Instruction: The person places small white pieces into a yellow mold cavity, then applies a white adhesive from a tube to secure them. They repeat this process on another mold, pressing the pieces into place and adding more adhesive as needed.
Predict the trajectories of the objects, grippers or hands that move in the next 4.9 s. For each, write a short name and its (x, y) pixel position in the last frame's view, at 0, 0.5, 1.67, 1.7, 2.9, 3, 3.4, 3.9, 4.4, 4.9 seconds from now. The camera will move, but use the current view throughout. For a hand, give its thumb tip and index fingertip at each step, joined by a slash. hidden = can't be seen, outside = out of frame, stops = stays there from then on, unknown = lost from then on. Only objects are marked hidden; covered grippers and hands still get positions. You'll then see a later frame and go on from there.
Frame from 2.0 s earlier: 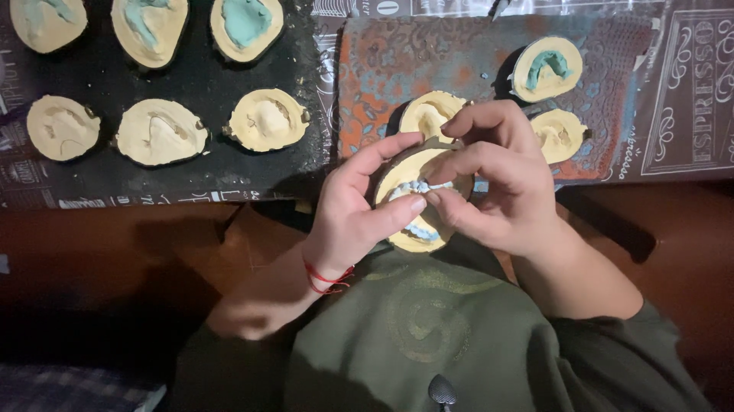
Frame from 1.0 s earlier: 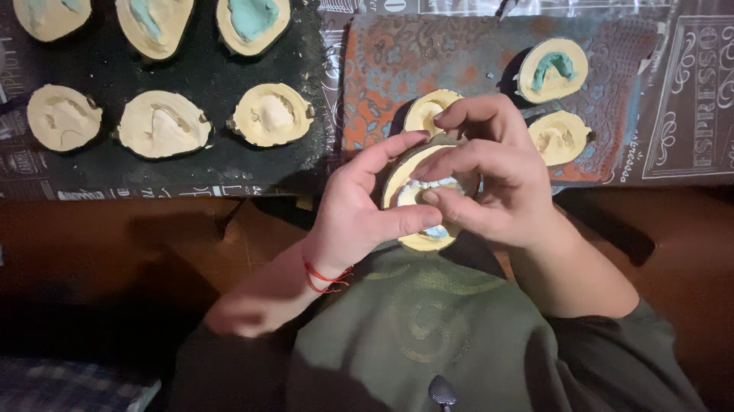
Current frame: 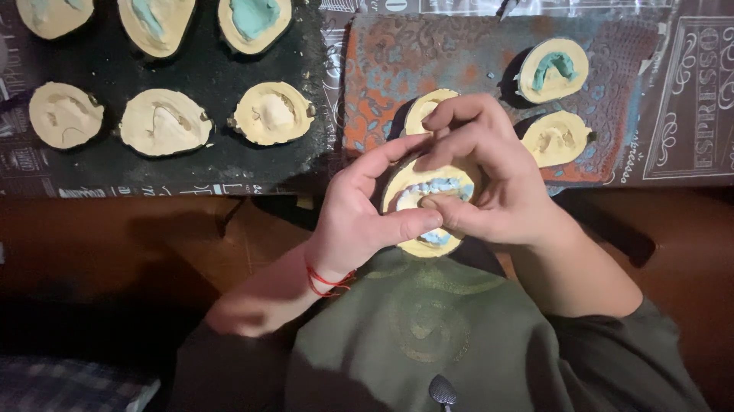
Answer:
yellow dental mold with blue teeth in a metal flask: (430, 200) (427, 195) (420, 197) (420, 197) (409, 154) (406, 156) (409, 164) (409, 165) (424, 28) (418, 33)
yellow and black glue tube with a white nozzle: (506, 6) (506, 6) (506, 6) (506, 6) (506, 6) (506, 6) outside outside outside outside
left hand: (437, 216)/(427, 137) (424, 198)/(415, 139) (421, 200)/(411, 137) (421, 200)/(411, 137) (404, 192)/(397, 106) (399, 196)/(385, 108) (401, 207)/(387, 106) (404, 207)/(390, 110) (428, 52)/outside (422, 57)/(400, 3)
right hand: (432, 202)/(426, 167) (444, 200)/(452, 132) (436, 197)/(448, 128) (435, 198)/(448, 127) outside outside (543, 12)/outside (539, 1)/outside outside outside

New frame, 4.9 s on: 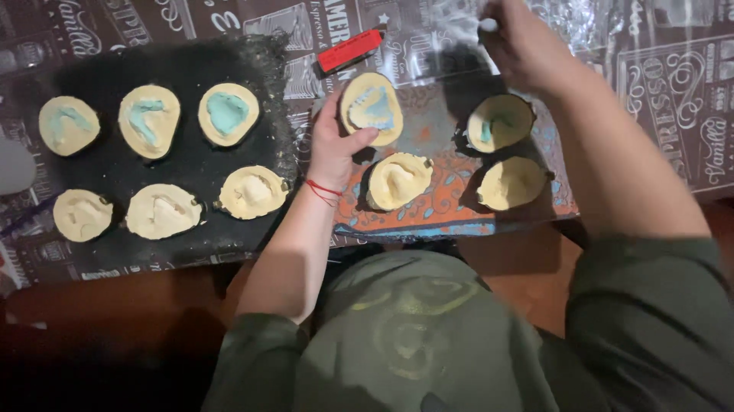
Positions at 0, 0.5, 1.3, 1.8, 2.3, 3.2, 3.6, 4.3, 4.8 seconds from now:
yellow dental mold with blue teeth in a metal flask: (370, 110) (390, 220) (388, 312) (388, 307) (380, 302) (379, 308) (381, 307) (373, 291) (374, 282)
yellow and black glue tube with a white nozzle: (490, 29) (455, 254) outside outside (356, 403) (385, 411) (414, 384) (398, 395) (390, 394)
left hand: (376, 130)/(352, 86) (388, 256)/(359, 170) (391, 366)/(360, 258) (391, 353)/(359, 257) (384, 347)/(350, 252) (379, 360)/(355, 253) (374, 355)/(362, 243) (383, 339)/(345, 242) (397, 324)/(336, 247)
right hand: (488, 33)/(486, 22) (487, 227)/(508, 209) (443, 392)/(461, 353) (434, 380)/(457, 356) (426, 374)/(442, 350) (468, 353)/(475, 340) (486, 321)/(508, 302) (450, 338)/(472, 331) (404, 379)/(431, 359)

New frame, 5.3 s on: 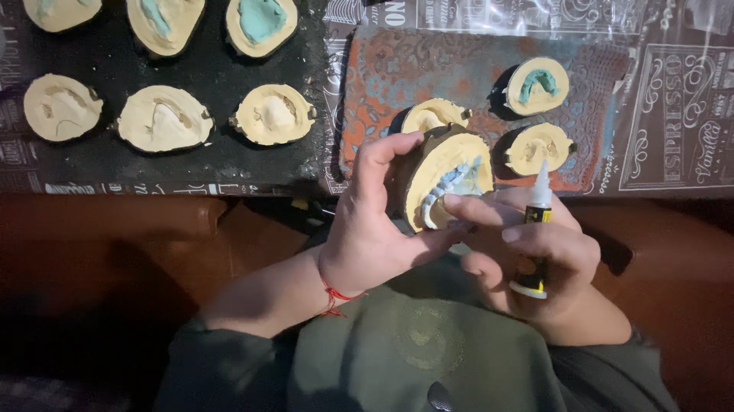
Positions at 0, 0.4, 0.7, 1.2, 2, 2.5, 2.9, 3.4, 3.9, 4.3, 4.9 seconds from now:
yellow and black glue tube with a white nozzle: (536, 232) (529, 228) (524, 222) (523, 221) (525, 234) (532, 238) (608, 223) (581, 206) (567, 218) (546, 226) (539, 224)
left hand: (462, 225)/(413, 141) (461, 224)/(408, 140) (458, 222)/(408, 140) (460, 228)/(408, 138) (459, 230)/(410, 144) (458, 231)/(412, 144) (455, 238)/(435, 135) (434, 207)/(440, 159) (428, 215)/(458, 168) (426, 214)/(463, 168) (431, 219)/(462, 168)
right hand: (481, 267)/(520, 244) (477, 250)/(520, 240) (479, 240)/(512, 233) (485, 240)/(521, 237) (487, 244)/(521, 241) (487, 248)/(524, 237) (596, 225)/(595, 211) (566, 233)/(579, 205) (566, 246)/(556, 220) (539, 248)/(545, 227) (532, 254)/(539, 224)

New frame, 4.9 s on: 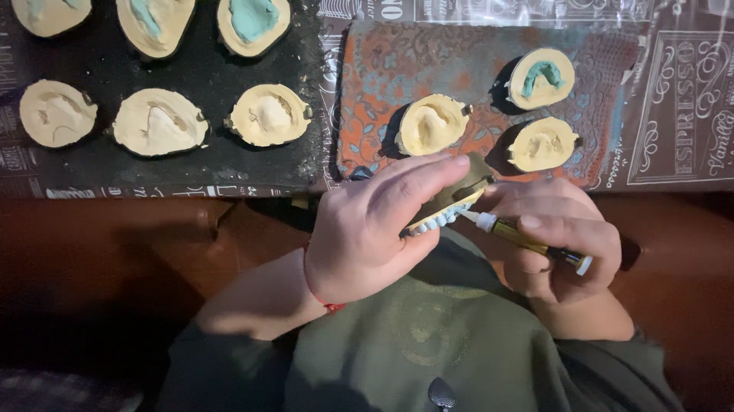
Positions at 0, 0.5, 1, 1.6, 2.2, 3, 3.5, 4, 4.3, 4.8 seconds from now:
yellow dental mold with blue teeth in a metal flask: (447, 196) (441, 189) (406, 169) (390, 151) (396, 148) (411, 165) (421, 169) (432, 175) (432, 180) (435, 186)
yellow and black glue tube with a white nozzle: (528, 240) (582, 227) (592, 19) outside outside stops
small bent wire piece: hidden hidden hidden hidden hidden (510, 99) (514, 133) (494, 156) (488, 156) (485, 174)
left hand: (428, 220)/(457, 168) (425, 205)/(450, 161) (413, 212)/(392, 118) (392, 195)/(366, 104) (396, 188)/(370, 108) (411, 213)/(385, 122) (425, 217)/(402, 124) (436, 227)/(418, 134) (436, 229)/(420, 138) (435, 233)/(424, 144)
right hand: (530, 259)/(538, 226) (576, 241)/(596, 214) (570, 43)/(592, 22) outside (495, 84)/(499, 70) (513, 102)/(519, 92) (519, 134)/(511, 116) (491, 167)/(498, 145) (492, 165)/(499, 143) (491, 182)/(488, 162)

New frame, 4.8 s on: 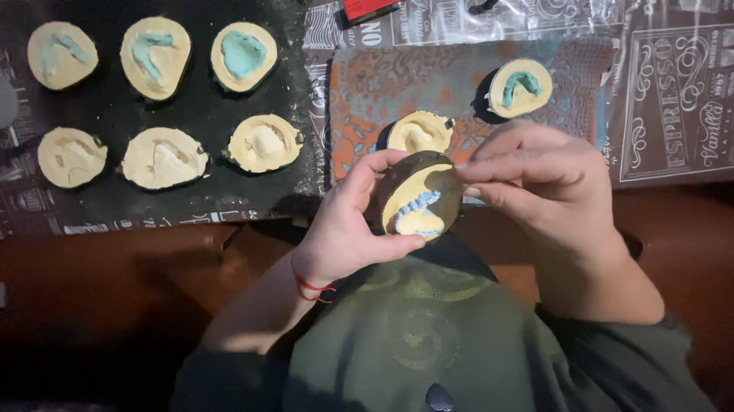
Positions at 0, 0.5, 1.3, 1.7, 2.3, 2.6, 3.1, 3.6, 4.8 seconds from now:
yellow dental mold with blue teeth in a metal flask: (419, 197) (419, 192) (416, 199) (424, 215) (424, 221) (422, 219) (421, 219) (423, 221) (413, 198)
small bent wire piece: (461, 183) (429, 200) (443, 191) hidden hidden hidden hidden hidden hidden
left hand: (422, 242)/(406, 159) (422, 240)/(405, 157) (422, 244)/(408, 158) (418, 259)/(417, 166) (417, 268)/(420, 172) (413, 265)/(419, 173) (415, 266)/(417, 172) (416, 267)/(418, 175) (414, 235)/(394, 165)
right hand: (467, 190)/(463, 171) (444, 205)/(436, 181) (449, 202)/(442, 171) (435, 225)/(433, 203) (429, 228)/(427, 214) (428, 227)/(428, 211) (433, 229)/(438, 214) (436, 227)/(439, 217) (437, 214)/(444, 157)

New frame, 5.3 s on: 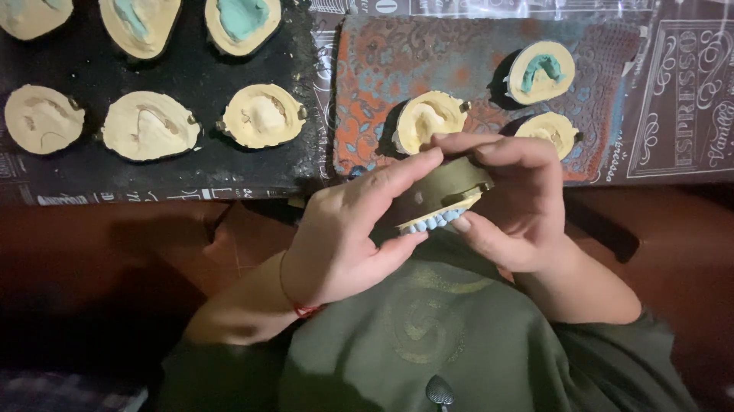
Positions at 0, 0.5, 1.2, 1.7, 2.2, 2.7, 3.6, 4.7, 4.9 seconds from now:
yellow dental mold with blue teeth in a metal flask: (439, 195) (438, 200) (433, 193) (431, 192) (432, 194) (433, 194) (434, 195) (441, 213) (442, 205)
left hand: (420, 228)/(430, 163) (398, 229)/(434, 165) (417, 224)/(433, 159) (419, 231)/(428, 157) (423, 235)/(432, 158) (425, 236)/(433, 158) (427, 238)/(433, 158) (430, 266)/(437, 154) (432, 255)/(437, 153)
right hand: (460, 219)/(488, 164) (465, 220)/(478, 212) (460, 210)/(464, 200) (457, 200)/(466, 199) (457, 209)/(463, 210) (460, 210)/(464, 208) (464, 211)/(472, 205) (476, 235)/(507, 177) (467, 239)/(501, 146)

